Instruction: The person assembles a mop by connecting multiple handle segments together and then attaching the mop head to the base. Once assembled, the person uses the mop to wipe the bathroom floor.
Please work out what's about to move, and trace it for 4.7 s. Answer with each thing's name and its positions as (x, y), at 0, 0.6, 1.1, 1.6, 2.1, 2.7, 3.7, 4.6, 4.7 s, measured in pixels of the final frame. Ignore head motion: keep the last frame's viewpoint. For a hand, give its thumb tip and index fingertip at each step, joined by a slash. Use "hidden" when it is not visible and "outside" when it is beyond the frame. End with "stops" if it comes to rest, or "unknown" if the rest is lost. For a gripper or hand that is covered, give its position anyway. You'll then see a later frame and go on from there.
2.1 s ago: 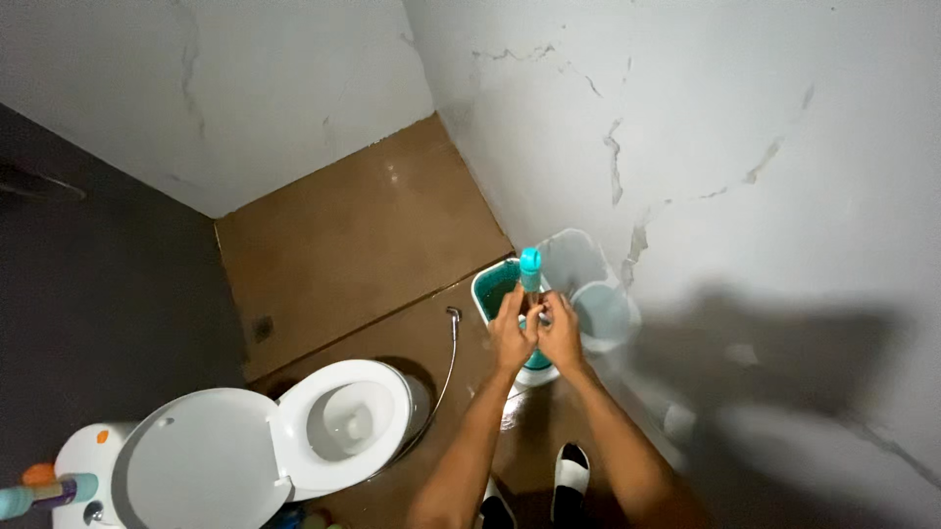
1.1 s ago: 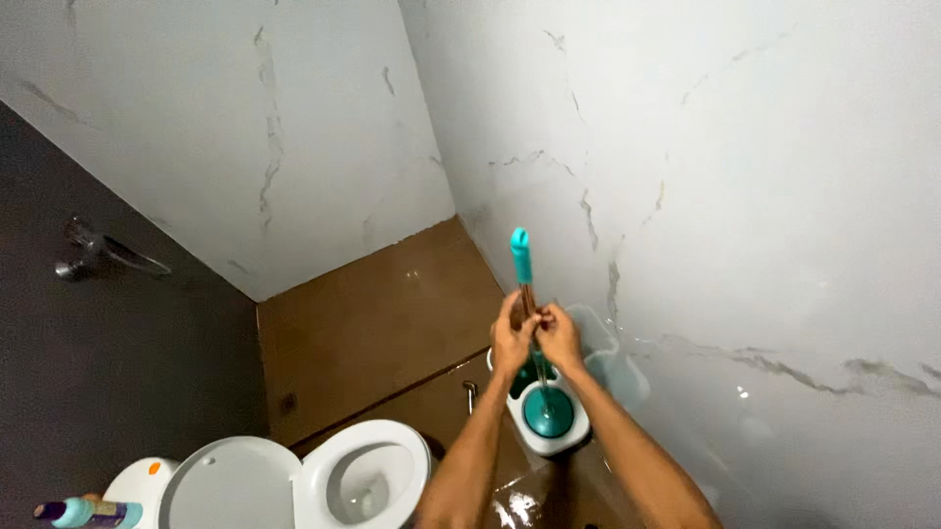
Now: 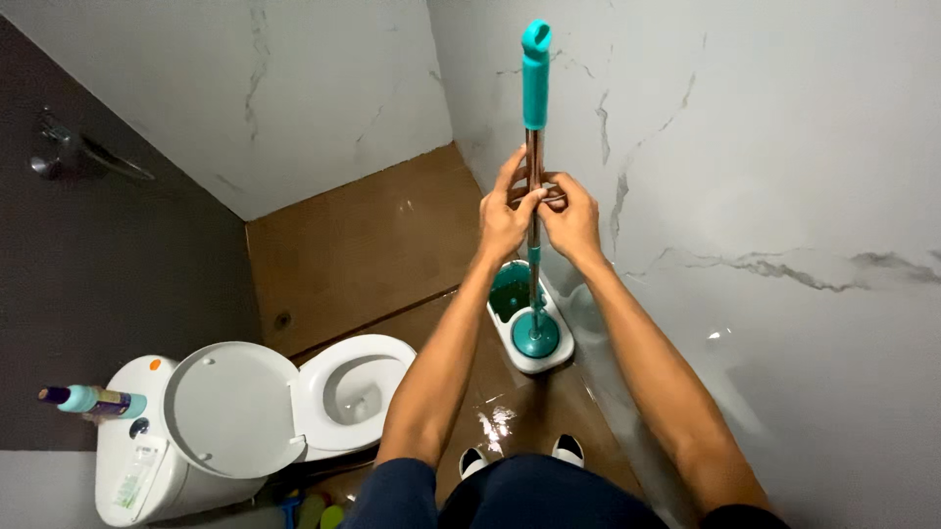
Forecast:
teal spin mop with steel handle: (534, 245) (532, 251) (530, 255) (529, 271) (526, 281) (523, 279) (526, 249) stops
left hand: (540, 193)/(521, 147) (541, 212)/(521, 173) (538, 225)/(520, 191) (532, 256)/(518, 235) (527, 271)/(523, 258) (527, 272)/(512, 244) (535, 197)/(514, 160) stops
right hand: (537, 198)/(541, 182) (539, 220)/(541, 201) (537, 234)/(537, 217) (531, 259)/(531, 251) (527, 271)/(526, 259) (524, 272)/(525, 258) (529, 209)/(531, 191) (536, 208)/(541, 199) (537, 209)/(540, 201)

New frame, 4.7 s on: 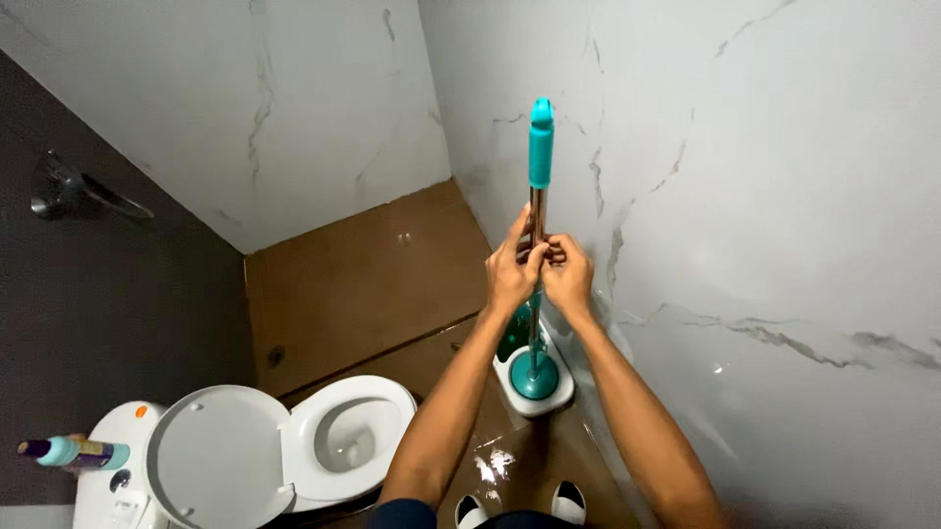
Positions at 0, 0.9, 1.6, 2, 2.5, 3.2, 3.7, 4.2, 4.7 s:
teal spin mop with steel handle: (535, 288) (535, 311) (534, 340) (529, 338) (529, 342) (528, 312) (541, 318) (520, 281) (416, 268)
left hand: (544, 246)/(525, 206) (540, 290)/(522, 261) (537, 332)/(527, 309) (535, 330)/(525, 310) (532, 335)/(525, 315) (530, 270)/(509, 242) (543, 273)/(515, 242) (511, 220)/(478, 178) (412, 244)/(380, 204)
right hand: (542, 251)/(545, 243) (539, 295)/(542, 285) (536, 332)/(537, 323) (532, 332)/(534, 323) (531, 338)/(533, 323) (530, 285)/(532, 270) (537, 282)/(539, 270) (505, 231)/(506, 210) (403, 231)/(404, 213)

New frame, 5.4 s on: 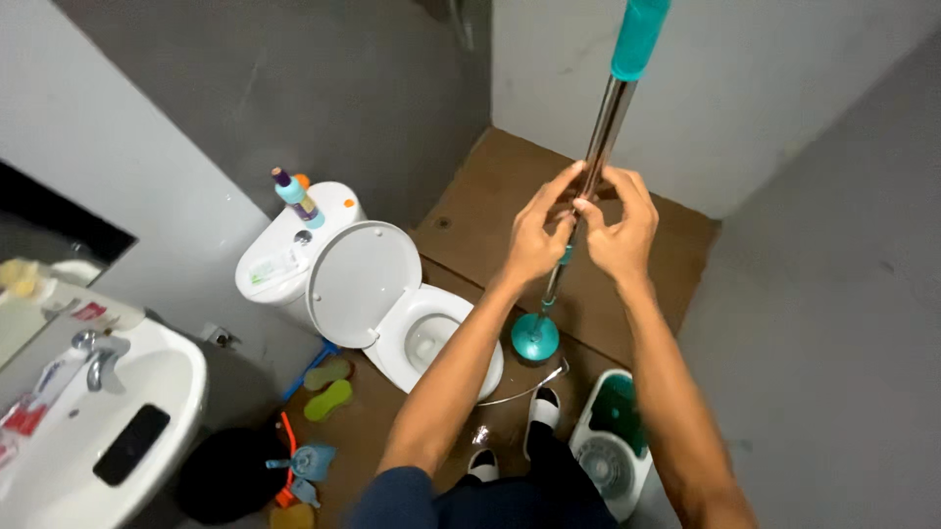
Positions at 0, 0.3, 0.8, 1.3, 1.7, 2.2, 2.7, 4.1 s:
teal spin mop with steel handle: (568, 247) (560, 200) (555, 143) (551, 118) (536, 104) (482, 66) (439, 48) (488, 13)
left hand: (567, 217)/(576, 164) (554, 174)/(550, 123) (556, 131)/(544, 87) (547, 112)/(536, 74) (530, 100)/(515, 62) (480, 53)/(464, 19) (448, 46)/(428, 17) (485, 17)/outside
right hand: (581, 203)/(596, 171) (559, 158)/(570, 128) (554, 117)/(560, 92) (545, 101)/(548, 83) (524, 91)/(530, 70) (479, 54)/(477, 40) (440, 18)/(439, 22) (481, 7)/(477, 2)

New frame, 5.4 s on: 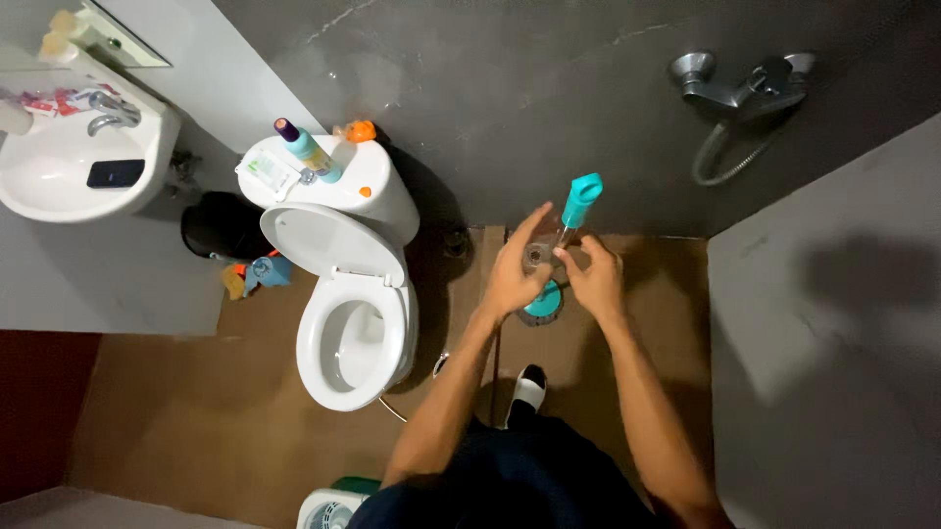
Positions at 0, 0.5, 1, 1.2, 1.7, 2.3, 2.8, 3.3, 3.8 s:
teal spin mop with steel handle: (557, 262) (549, 255) (535, 255) (535, 247) (544, 222) (539, 185) (563, 152) (599, 70) (640, 11)
left hand: (545, 264)/(547, 203) (566, 237)/(557, 188) (540, 251)/(540, 228) (545, 242)/(544, 212) (529, 236)/(521, 188) (537, 228)/(535, 192) (529, 266)/(519, 216) (537, 246)/(537, 219) (549, 273)/(540, 231)
right hand: (555, 251)/(573, 244) (560, 243)/(566, 238) (528, 231)/(539, 207) (540, 257)/(584, 204) (541, 226)/(545, 217) (538, 246)/(558, 198) (534, 228)/(540, 209) (523, 252)/(532, 209) (543, 225)/(548, 200)

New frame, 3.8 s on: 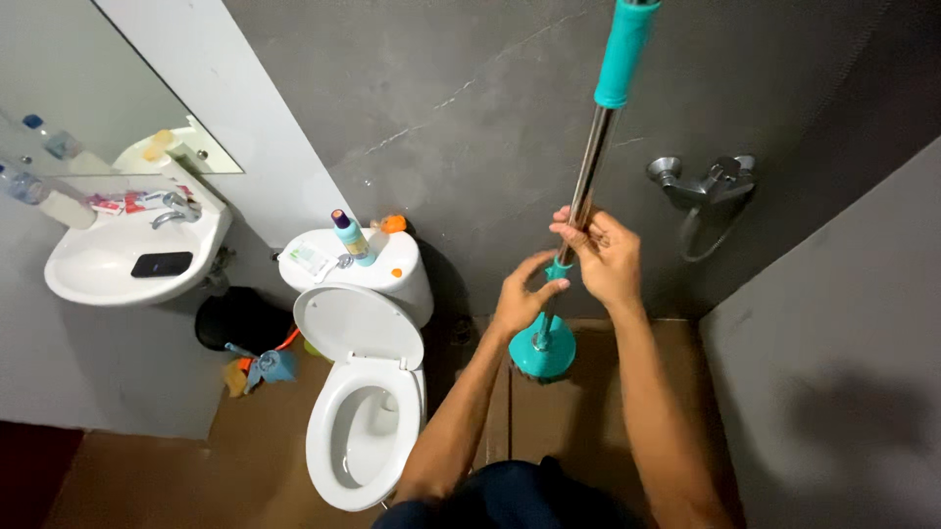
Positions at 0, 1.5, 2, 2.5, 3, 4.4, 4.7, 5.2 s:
teal spin mop with steel handle: (615, 88) (620, 135) (623, 105) (626, 90) (606, 91) (575, 219) (570, 231) (562, 244)
left hand: (567, 283)/(556, 251) (577, 269)/(559, 240) (570, 263)/(551, 233) (568, 270)/(555, 243) (567, 278)/(557, 255) (562, 268)/(557, 237) (556, 278)/(552, 246) (583, 173)/(565, 110)
right hand: (565, 228)/(567, 212) (568, 224)/(563, 213) (560, 229)/(554, 217) (558, 234)/(552, 223) (555, 242)/(554, 225) (582, 202)/(620, 157) (580, 206)/(614, 169) (570, 232)/(599, 200)

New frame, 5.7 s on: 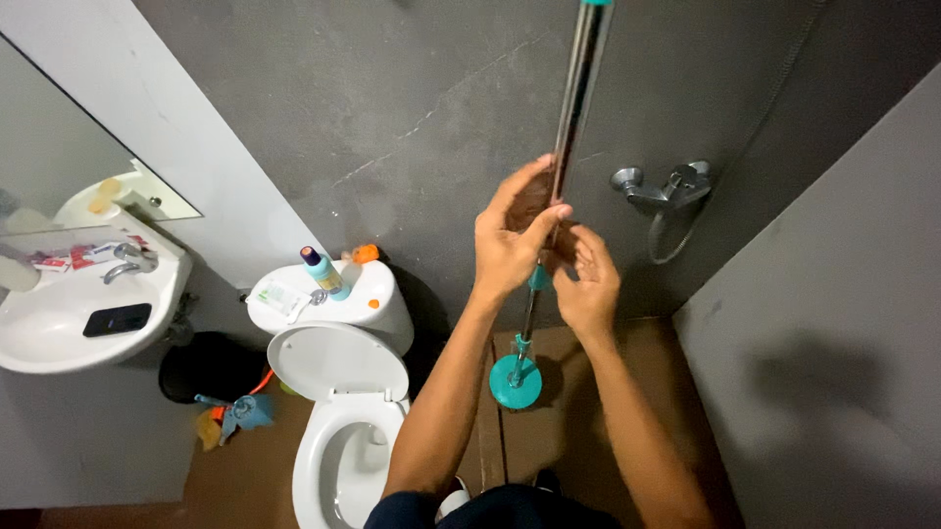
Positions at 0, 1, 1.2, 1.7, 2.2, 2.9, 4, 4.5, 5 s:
teal spin mop with steel handle: (541, 270) (553, 298) (551, 302) (555, 327) (554, 317) (568, 313) (578, 315) (584, 354) (588, 414)
left hand: (565, 210)/(547, 161) (564, 276)/(557, 243) (565, 277)/(557, 245) (545, 300)/(546, 272) (570, 285)/(563, 240) (584, 320)/(578, 300) (586, 324)/(582, 309) (593, 356)/(583, 337) (597, 408)/(589, 384)
right hand: (554, 262)/(572, 224) (562, 232)/(572, 208) (563, 240)/(571, 219) (556, 303)/(564, 296) (570, 299)/(575, 285) (582, 287)/(589, 275) (592, 287)/(607, 272) (596, 341)/(611, 328) (602, 406)/(616, 396)

